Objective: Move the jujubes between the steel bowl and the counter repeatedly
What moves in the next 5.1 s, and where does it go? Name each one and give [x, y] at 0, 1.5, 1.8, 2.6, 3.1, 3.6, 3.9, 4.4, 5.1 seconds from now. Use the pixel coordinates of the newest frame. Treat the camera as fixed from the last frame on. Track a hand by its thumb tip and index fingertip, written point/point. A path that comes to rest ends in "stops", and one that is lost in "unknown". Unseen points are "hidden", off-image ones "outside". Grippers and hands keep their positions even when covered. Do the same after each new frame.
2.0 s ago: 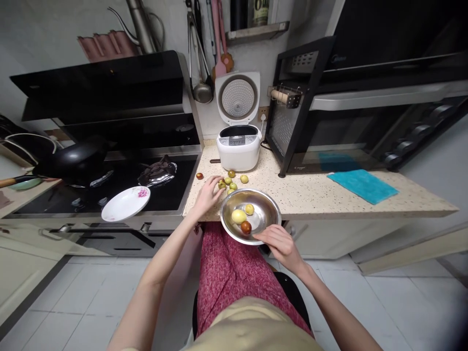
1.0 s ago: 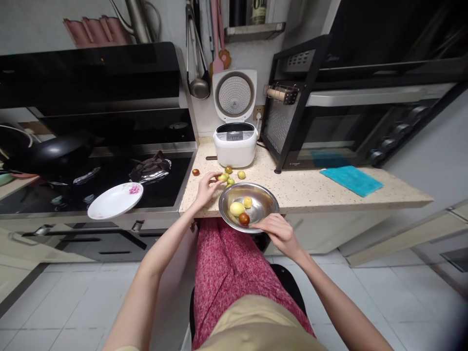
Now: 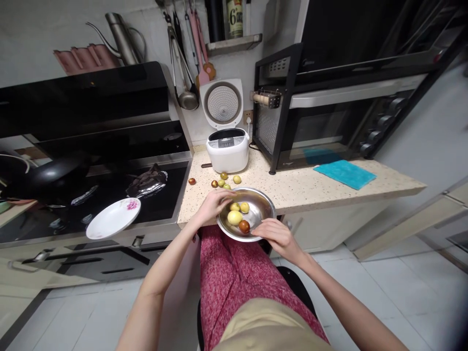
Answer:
yellow-green jujube: [227, 186] [224, 191] [224, 194] [244, 213] [249, 216] stops
round green jujube: hidden [227, 186] [227, 186] [227, 186] [227, 186] [227, 186] [227, 187] [223, 192] [235, 207]
left hand: [231, 200]/[238, 197] [222, 195]/[226, 188] [223, 196]/[227, 192] [243, 215]/[253, 210] [242, 217]/[254, 213] [223, 196]/[228, 184] [226, 200]/[229, 185] [221, 197]/[227, 191] [234, 210]/[243, 204]

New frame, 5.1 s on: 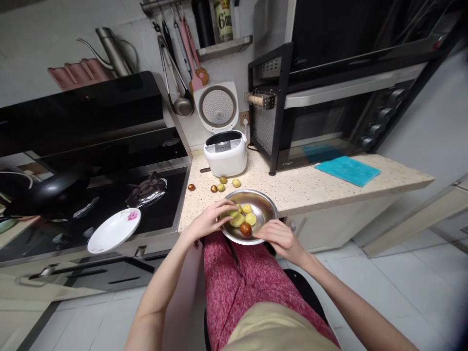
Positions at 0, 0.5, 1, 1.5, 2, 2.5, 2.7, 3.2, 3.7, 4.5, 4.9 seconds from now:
steel bowl: [248, 216] [247, 216] [249, 216] [248, 216] [248, 216] [246, 216] [247, 216] [246, 216] [246, 217] [236, 211] [233, 210]
round green jujube: [234, 214] [237, 229] [227, 225] stops
red and yellow mottled jujube: [214, 188] [214, 188] [214, 188] [216, 192] [219, 195] [219, 196] [221, 196] [247, 220] [254, 228] [243, 216] [243, 216]
left hand: [233, 217]/[243, 210] [236, 231]/[248, 227] [235, 220]/[243, 213] [219, 200]/[219, 186] [217, 199]/[219, 189] [221, 202]/[225, 197] [220, 200]/[224, 195] [244, 222]/[252, 215] [252, 231]/[256, 227] [215, 222]/[228, 210] [210, 229]/[221, 213]
right hand: [265, 237]/[252, 236] [265, 238]/[253, 237] [264, 238]/[253, 237] [265, 237]/[253, 238] [264, 237]/[252, 238] [263, 237]/[250, 237] [263, 237]/[249, 237] [261, 239]/[249, 238] [260, 241]/[248, 240] [250, 231]/[242, 231] [248, 185]/[242, 185]

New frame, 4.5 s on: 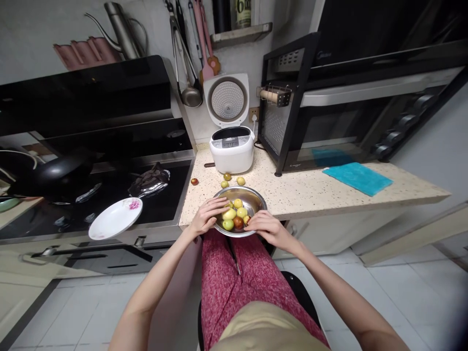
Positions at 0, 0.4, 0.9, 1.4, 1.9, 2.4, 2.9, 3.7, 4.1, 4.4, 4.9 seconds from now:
oval yellow jujube: [241, 180] [241, 180] [239, 181] [239, 199] [240, 205] [240, 201] stops
olive-brown jujube: [227, 176] [227, 176] [227, 176] [227, 176] [227, 176] [227, 176] hidden hidden hidden hidden [228, 195]
left hand: [217, 220]/[231, 209] [212, 226]/[224, 211] [204, 223]/[217, 216] [206, 223]/[220, 213] [207, 223]/[220, 215] [208, 222]/[219, 218] [210, 223]/[220, 216] stops
right hand: [253, 232]/[245, 232] [253, 185]/[247, 184] [242, 184]/[235, 182] [244, 200]/[235, 196] [247, 205]/[238, 209] [239, 182]/[234, 184] [230, 182]/[222, 182] [232, 184]/[226, 185] [233, 183]/[228, 184] [235, 179]/[226, 178] [232, 195]/[224, 199]

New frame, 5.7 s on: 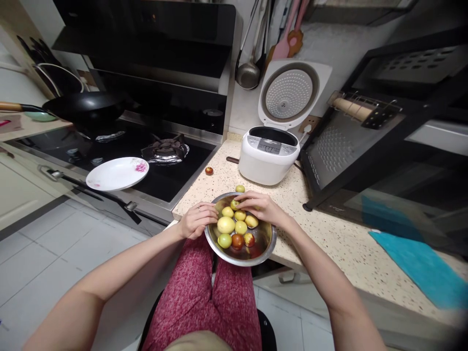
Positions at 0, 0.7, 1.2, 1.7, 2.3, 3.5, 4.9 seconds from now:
small yellow-green jujube: [240, 189] [240, 189] [241, 193] [243, 198] [233, 216] stops
small dark red jujube: [209, 171] [209, 171] [209, 171] [209, 171] [209, 171] [206, 168] [223, 201]
left hand: [205, 229]/[219, 224] [205, 229]/[219, 224] [204, 224]/[212, 226] [201, 225]/[211, 225] [203, 216]/[216, 216] [206, 178]/[211, 175] [222, 202]/[226, 197]
right hand: [241, 209]/[234, 209] [250, 196]/[241, 195] [246, 192]/[235, 187] [247, 203]/[238, 195] [238, 220]/[227, 211] [243, 207]/[236, 206] [246, 201]/[237, 199]

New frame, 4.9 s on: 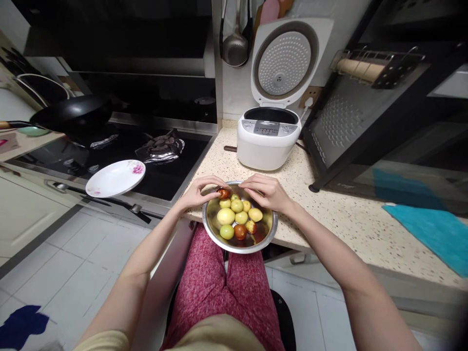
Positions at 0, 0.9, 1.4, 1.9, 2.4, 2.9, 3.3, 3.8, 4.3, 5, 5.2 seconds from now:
steel bowl: [240, 216] [240, 216] [239, 217] [239, 217] [240, 217] [240, 216] [239, 216] [237, 217] [237, 217] [236, 194] [234, 191]
small dark red jujube: [224, 193] [238, 190] [249, 192] [247, 197] [248, 202] stops
left hand: [222, 195]/[226, 189] [216, 197]/[225, 199] [216, 198]/[224, 204] [215, 197]/[224, 202] [216, 197]/[224, 202] [215, 196]/[223, 202] [215, 197]/[224, 202] [217, 205]/[228, 200] [215, 214]/[229, 203] [224, 208]/[227, 177] [225, 207]/[226, 175]
right hand: [247, 190]/[237, 190] [243, 193]/[232, 189] [249, 198]/[243, 191] [250, 199]/[242, 198] [251, 204]/[241, 203] [258, 179]/[252, 182] [255, 179]/[250, 180] [264, 231]/[256, 225] [247, 249]/[240, 242] [259, 196]/[250, 198] [256, 190]/[249, 194]

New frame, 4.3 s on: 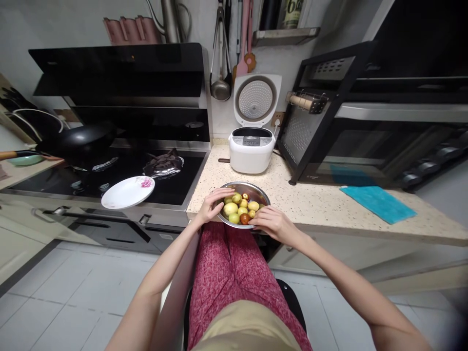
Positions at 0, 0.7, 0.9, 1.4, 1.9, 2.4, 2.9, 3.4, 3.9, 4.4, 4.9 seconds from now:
steel bowl: [242, 205] [238, 189] [237, 187] [234, 182] [237, 181] [245, 180] [255, 182] [261, 192] [268, 205] stops
large pale yellow jujube: [230, 209] [230, 209] [230, 209] [230, 209] [230, 209] [230, 209] [230, 209] [230, 209] [230, 209] [230, 209] [233, 193]
left hand: [225, 205]/[235, 196] [230, 201]/[229, 179] [230, 201]/[227, 178] [231, 200]/[226, 177] [232, 198]/[224, 177] [230, 197]/[227, 179] [232, 201]/[229, 182] [231, 200]/[229, 183] [232, 201]/[228, 183] [237, 205]/[237, 187] [236, 201]/[234, 188]
right hand: [253, 227]/[247, 225] [256, 186]/[249, 190] [254, 181]/[248, 186] [245, 171]/[243, 176] [248, 167]/[247, 173] [252, 164]/[251, 171] [257, 166]/[258, 171] [280, 181]/[273, 191] [290, 228]/[271, 222] [275, 229]/[262, 221] [258, 226]/[250, 213]

